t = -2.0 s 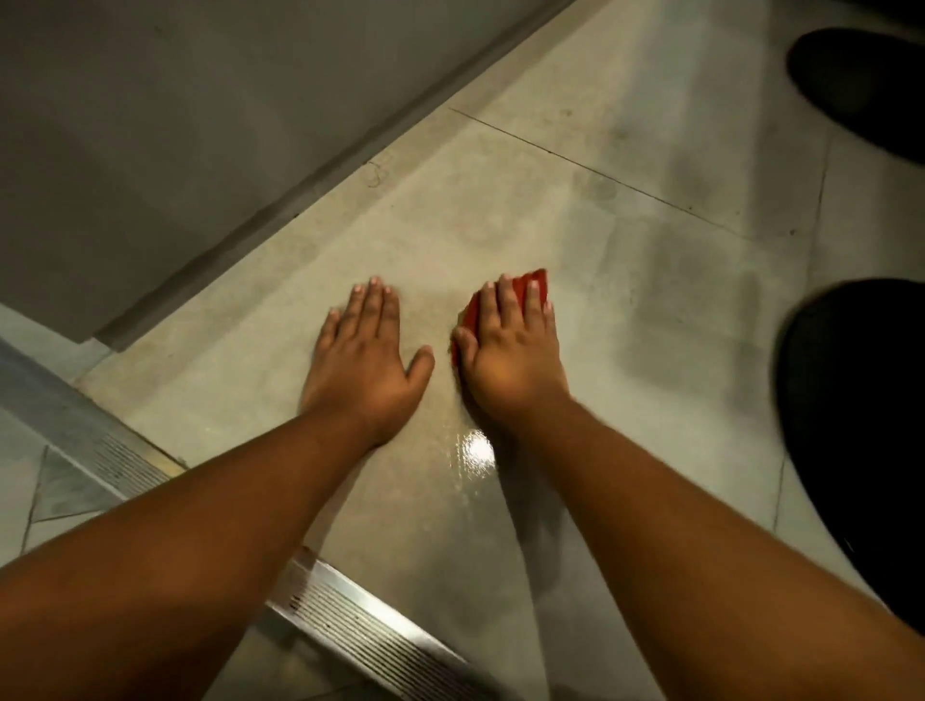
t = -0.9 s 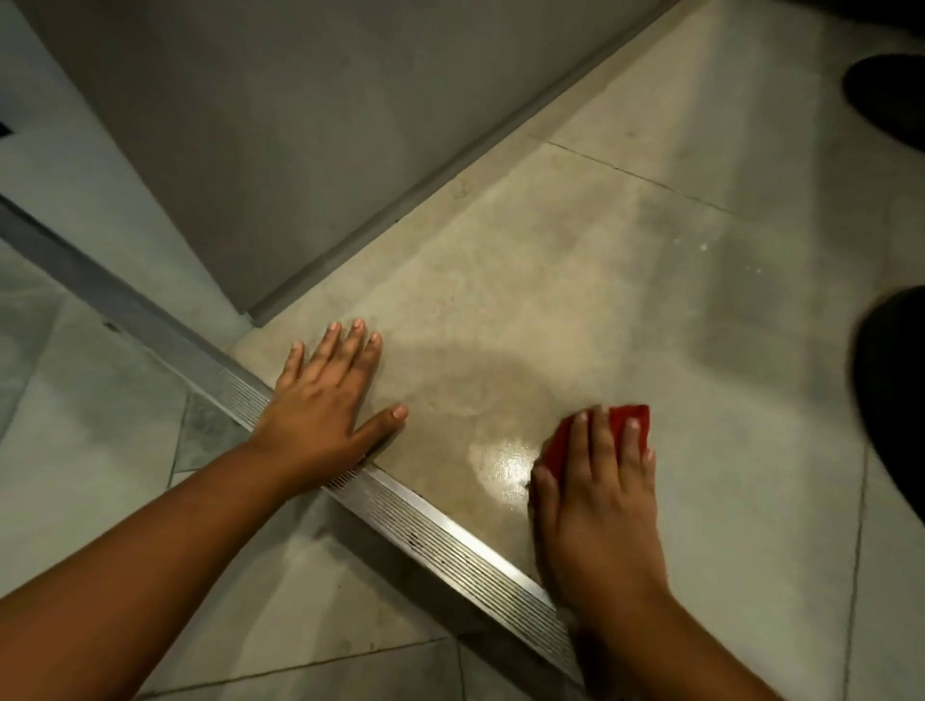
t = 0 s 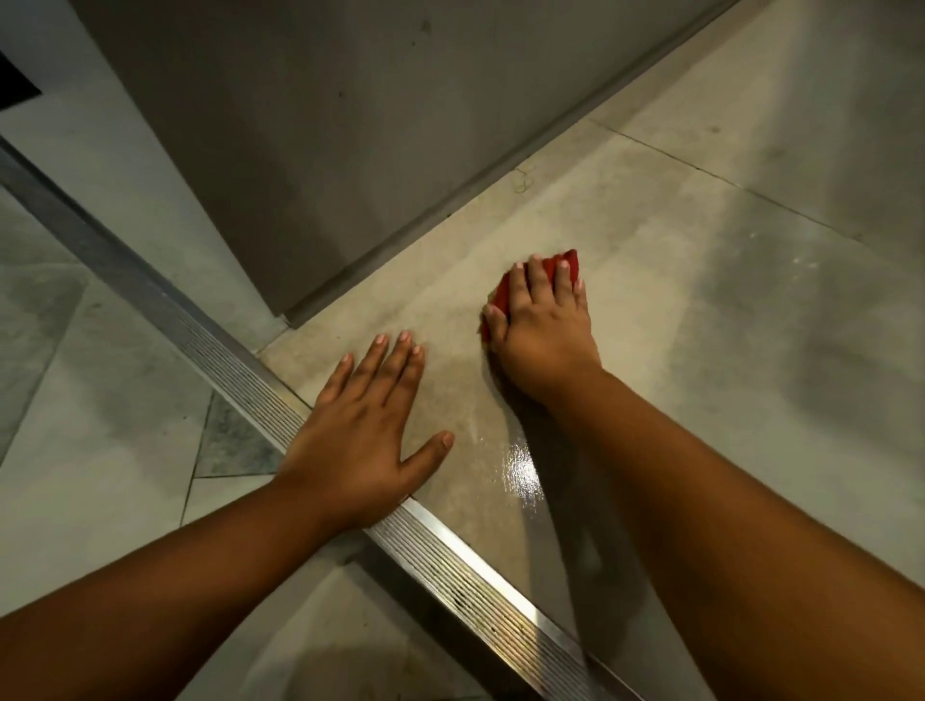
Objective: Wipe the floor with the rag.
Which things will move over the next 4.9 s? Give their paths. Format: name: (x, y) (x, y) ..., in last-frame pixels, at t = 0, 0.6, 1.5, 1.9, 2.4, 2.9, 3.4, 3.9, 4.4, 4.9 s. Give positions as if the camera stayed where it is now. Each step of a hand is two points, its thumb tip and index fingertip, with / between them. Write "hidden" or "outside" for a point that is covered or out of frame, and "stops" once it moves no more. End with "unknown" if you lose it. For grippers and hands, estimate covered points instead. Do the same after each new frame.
red and beige rag: (532, 304) (517, 365) (541, 342) (553, 327) (560, 364) (610, 420) (636, 459) (701, 520) (757, 518) (789, 587)
left hand: (445, 428)/(417, 341) (448, 429)/(419, 342) (448, 429)/(415, 340) (448, 430)/(417, 340) (449, 431)/(417, 340) (451, 432)/(417, 342) (533, 486)/(518, 381) (605, 621)/(584, 432) (615, 644)/(589, 438) (690, 683)/(661, 455)
right hand: (496, 300)/(525, 259) (474, 370)/(505, 311) (504, 330)/(537, 287) (518, 316)/(553, 278) (524, 353)/(563, 310) (572, 400)/(612, 360) (596, 440)/(639, 394) (651, 498)/(703, 444) (712, 491)/(764, 448) (746, 561)/(809, 507)

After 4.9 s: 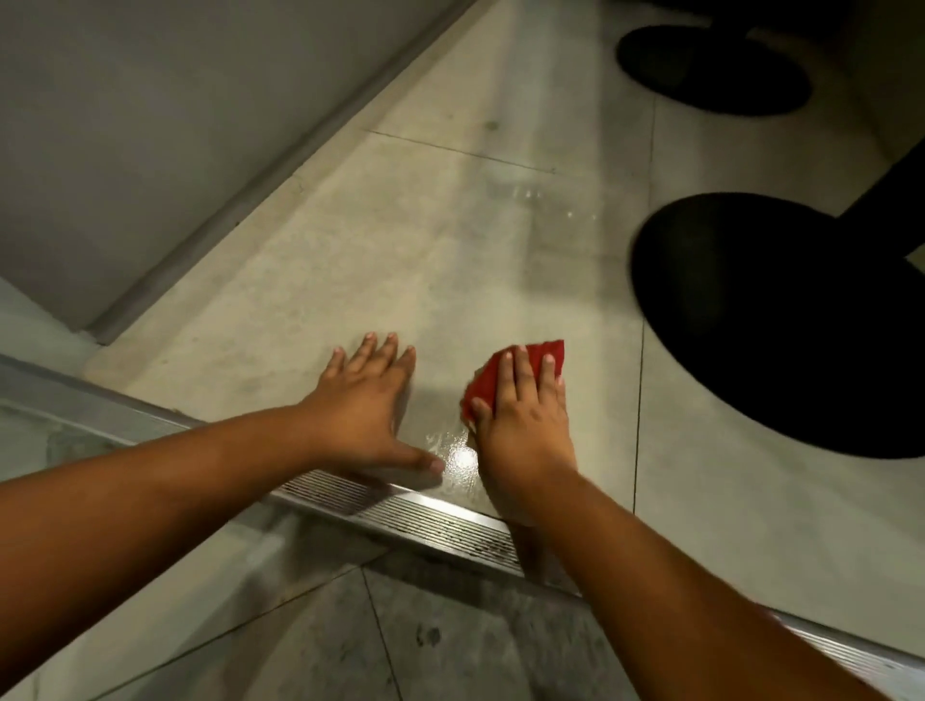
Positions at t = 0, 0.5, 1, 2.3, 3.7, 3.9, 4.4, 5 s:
red and beige rag: (515, 395) (561, 423) (594, 464) (603, 402) (534, 411) (534, 373) (495, 378) (426, 423)
left hand: (445, 465)/(414, 340) (503, 491)/(481, 359) (527, 519)/(514, 386) (508, 515)/(501, 403) (508, 507)/(479, 377) (483, 477)/(450, 350) (380, 442)/(351, 351) (363, 424)/(351, 356)
right hand: (482, 387)/(516, 342) (527, 425)/(562, 372) (567, 473)/(595, 418) (577, 384)/(600, 347) (506, 397)/(528, 353) (502, 363)/(530, 327) (461, 366)/(489, 329) (390, 423)/(419, 374)

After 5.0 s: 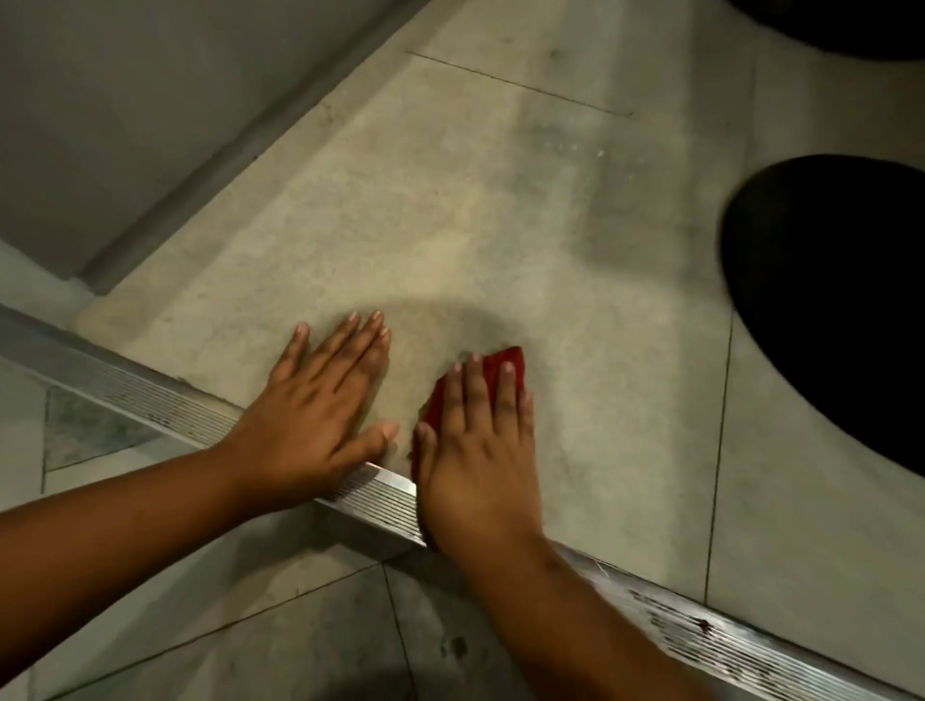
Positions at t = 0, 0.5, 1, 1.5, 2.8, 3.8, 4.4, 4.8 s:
red and beige rag: (470, 419) (434, 368) (384, 428) (384, 432) (360, 350) (328, 398) (208, 367) (213, 355)
left hand: (396, 417)/(385, 331) (517, 363)/(497, 302) (453, 446)/(447, 370) (440, 446)/(449, 377) (410, 358)/(413, 297) (372, 417)/(390, 351) (259, 380)/(268, 317) (266, 360)/(268, 299)
right hand: (428, 417)/(464, 358) (560, 370)/(587, 314) (496, 381)/(528, 322) (450, 427)/(501, 342) (458, 428)/(502, 355) (422, 396)/(474, 313) (305, 469)/(288, 421) (314, 464)/(292, 407)

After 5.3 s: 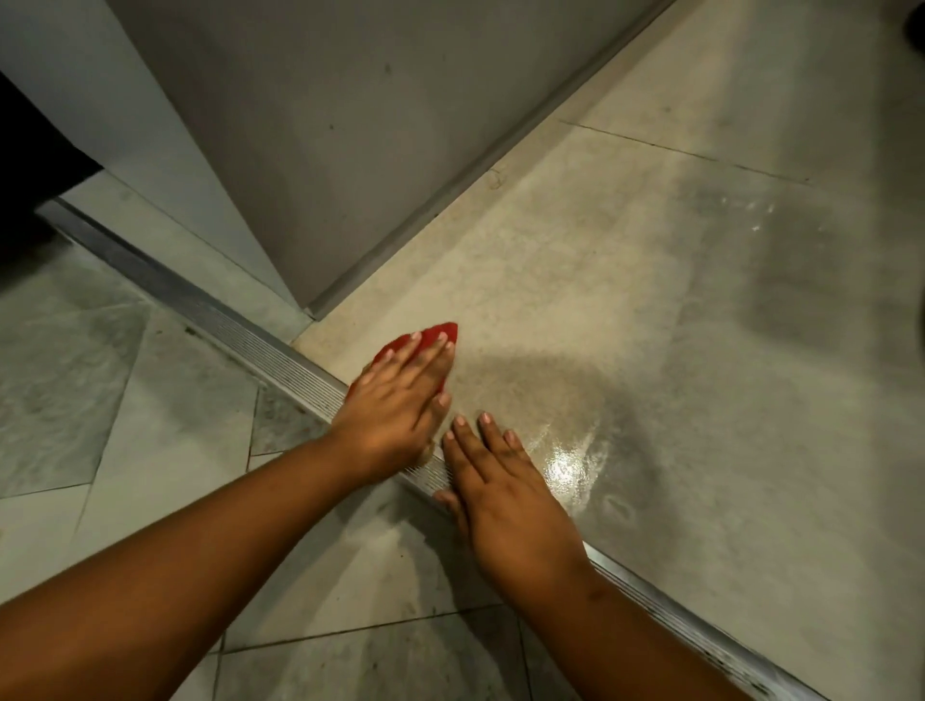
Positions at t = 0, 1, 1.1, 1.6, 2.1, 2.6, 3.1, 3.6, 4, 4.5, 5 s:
red and beige rag: (405, 382) (421, 364) (467, 407) (576, 457) (646, 462) (768, 464) (908, 514) outside outside outside outside
left hand: (446, 390)/(447, 338) (465, 376)/(468, 324) (510, 433)/(516, 371) (512, 439)/(513, 366) (521, 471)/(517, 389) (622, 511)/(614, 407) (797, 542)/(769, 433) outside/(909, 507) outside outside outside
right hand: (440, 486)/(451, 439) (463, 469)/(462, 435) (519, 437)/(515, 395) (522, 433)/(568, 386) (598, 453)/(623, 396) (729, 440)/(759, 392) (863, 491)/(896, 441) outside outside outside outside

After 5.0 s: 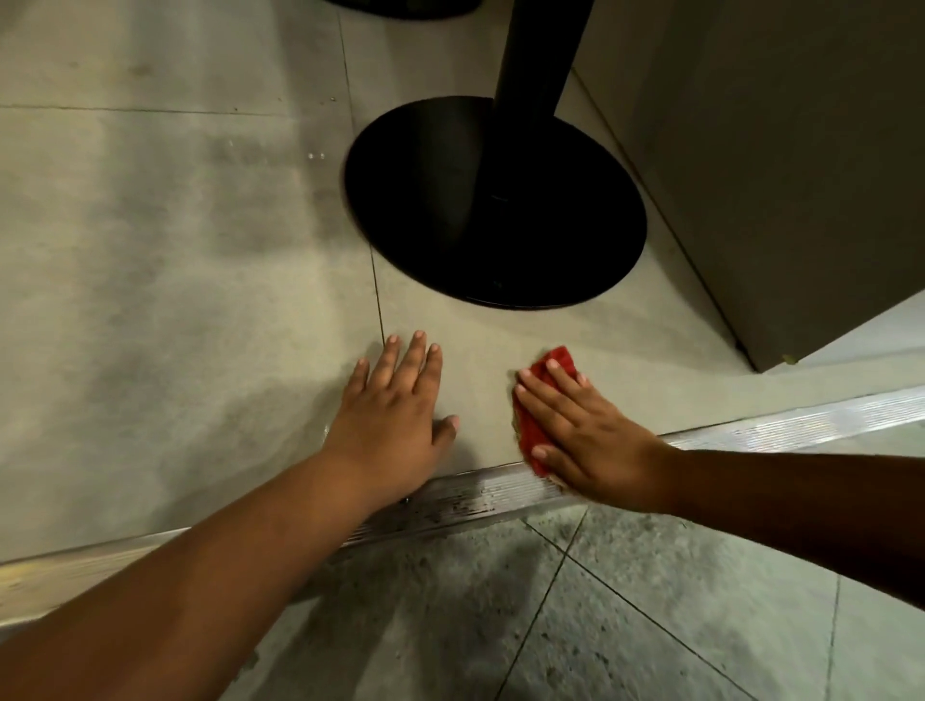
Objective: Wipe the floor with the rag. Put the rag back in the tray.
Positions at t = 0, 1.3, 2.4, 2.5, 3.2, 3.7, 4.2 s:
red and beige rag: (548, 415) (452, 394) (23, 236) outside hidden hidden hidden
left hand: (458, 406)/(434, 335) (410, 367)/(402, 321) outside outside unknown
right hand: (534, 446)/(520, 382) (470, 349)/(490, 344) (113, 234)/(114, 222) outside unknown

